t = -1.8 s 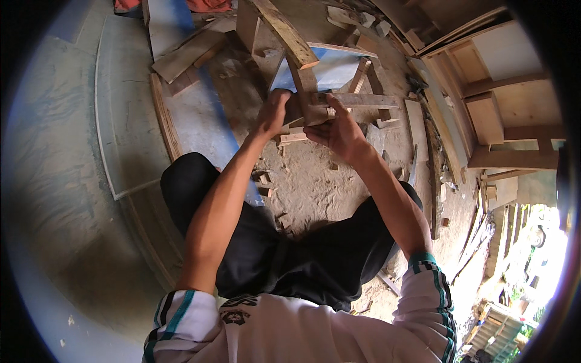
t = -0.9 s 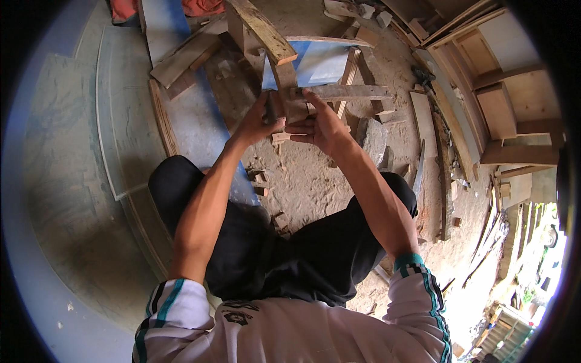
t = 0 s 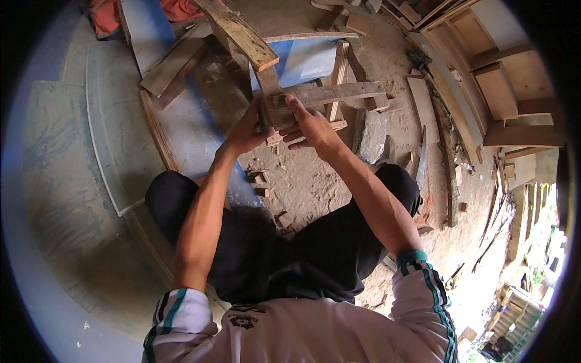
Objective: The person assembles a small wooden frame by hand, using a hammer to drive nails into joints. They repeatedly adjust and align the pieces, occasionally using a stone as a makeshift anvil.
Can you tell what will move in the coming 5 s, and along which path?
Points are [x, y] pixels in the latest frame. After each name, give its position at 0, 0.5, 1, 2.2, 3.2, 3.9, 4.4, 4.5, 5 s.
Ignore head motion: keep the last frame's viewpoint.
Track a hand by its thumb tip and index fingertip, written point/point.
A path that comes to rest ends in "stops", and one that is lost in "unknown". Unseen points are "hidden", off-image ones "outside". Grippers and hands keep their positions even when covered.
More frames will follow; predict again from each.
black plastic bag: [404, 198] [404, 198] [404, 198] [404, 198] [398, 197] [400, 201] [394, 198] stops
left hand: [274, 130]/[263, 95] [277, 130]/[267, 95] [273, 91]/[276, 87] [268, 93]/[272, 89] [271, 91]/[264, 81] [376, 217]/[390, 215] [370, 211]/[382, 194] [370, 211]/[381, 193] [367, 213]/[375, 195]
right hand: [290, 95]/[286, 124] [289, 96]/[284, 122] [293, 98]/[288, 127] [366, 91]/[372, 88] [381, 204]/[382, 207] [375, 221]/[379, 215] [386, 207]/[384, 208] stops

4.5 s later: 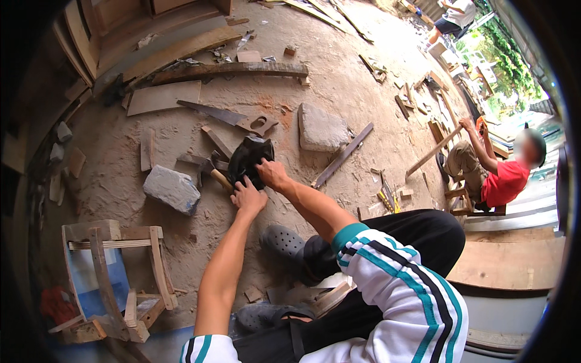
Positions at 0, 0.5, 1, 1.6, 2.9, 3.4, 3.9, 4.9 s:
black plastic bag: [251, 160] [252, 163] [253, 165] [253, 165] [230, 207] stops
left hand: [261, 193]/[243, 175] [263, 197]/[244, 181] [266, 198]/[244, 182] [265, 197]/[244, 181] [203, 204]/[192, 193] [113, 349]/[111, 344] [117, 326]/[118, 313] [120, 322]/[113, 315]
right hand: [259, 169]/[260, 170] [258, 166]/[262, 169] [263, 169]/[265, 171] [262, 167]/[260, 163] [162, 92]/[167, 84] [82, 195]/[97, 197] [96, 193]/[92, 192] [95, 226]/[98, 204]

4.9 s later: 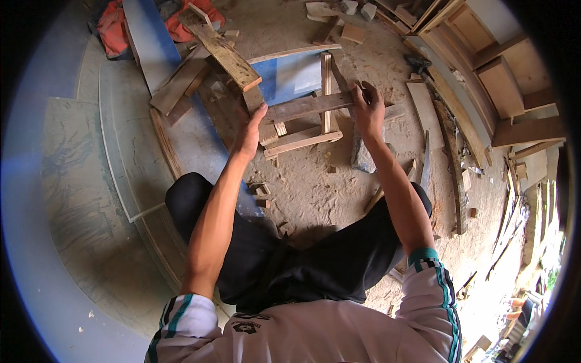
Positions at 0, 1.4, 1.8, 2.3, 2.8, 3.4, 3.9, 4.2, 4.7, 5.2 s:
dark wooden slat: [310, 106] [319, 103] [323, 103] [324, 102] [325, 102] [315, 104] stops
wooden-handled claw hammer: [376, 197] [376, 197] [376, 197] [376, 197] [376, 197] [376, 197] [383, 187] [408, 165] [375, 104] [370, 105]
left hand: [261, 106]/[254, 94] [259, 102]/[246, 89] [258, 102]/[249, 89] [255, 113]/[254, 97] [263, 112]/[260, 108] [265, 112]/[265, 112] [269, 109]/[271, 108] [268, 110]/[269, 112] stops
right hand: [354, 87]/[365, 84] [268, 112]/[268, 106] [270, 112]/[268, 107] [268, 111]/[263, 106] [276, 114]/[260, 103] [402, 149]/[403, 152] [385, 187]/[396, 188] [408, 156]/[408, 163] [368, 96]/[373, 100] [361, 100]/[366, 105]

